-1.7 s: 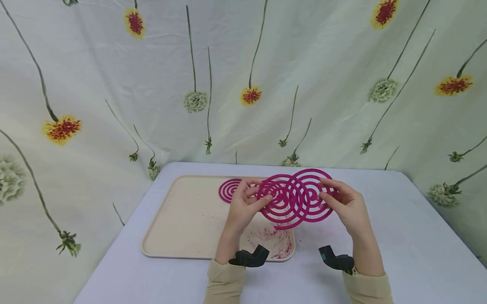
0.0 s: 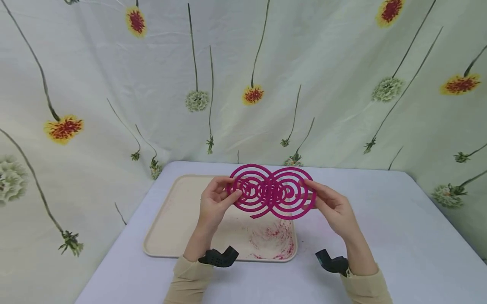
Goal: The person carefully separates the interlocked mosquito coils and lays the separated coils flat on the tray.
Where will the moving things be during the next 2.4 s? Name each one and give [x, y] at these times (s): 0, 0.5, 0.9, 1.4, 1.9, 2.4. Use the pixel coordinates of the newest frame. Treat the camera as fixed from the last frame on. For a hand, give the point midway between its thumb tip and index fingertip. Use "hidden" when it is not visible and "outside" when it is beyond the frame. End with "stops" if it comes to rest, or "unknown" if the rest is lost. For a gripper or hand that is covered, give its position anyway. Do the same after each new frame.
magenta spiral mosquito coil: [252, 190] [232, 195] [224, 202] [227, 218] [228, 224] [230, 230]
magenta spiral mosquito coil: [290, 193] [281, 201] [276, 210] [271, 222] [272, 225] [271, 230]
left hand: [227, 184] [208, 185] [202, 191] [209, 205] [211, 211] [208, 210]
right hand: [299, 190] [287, 203] [285, 202] [277, 211] [276, 213] [276, 218]

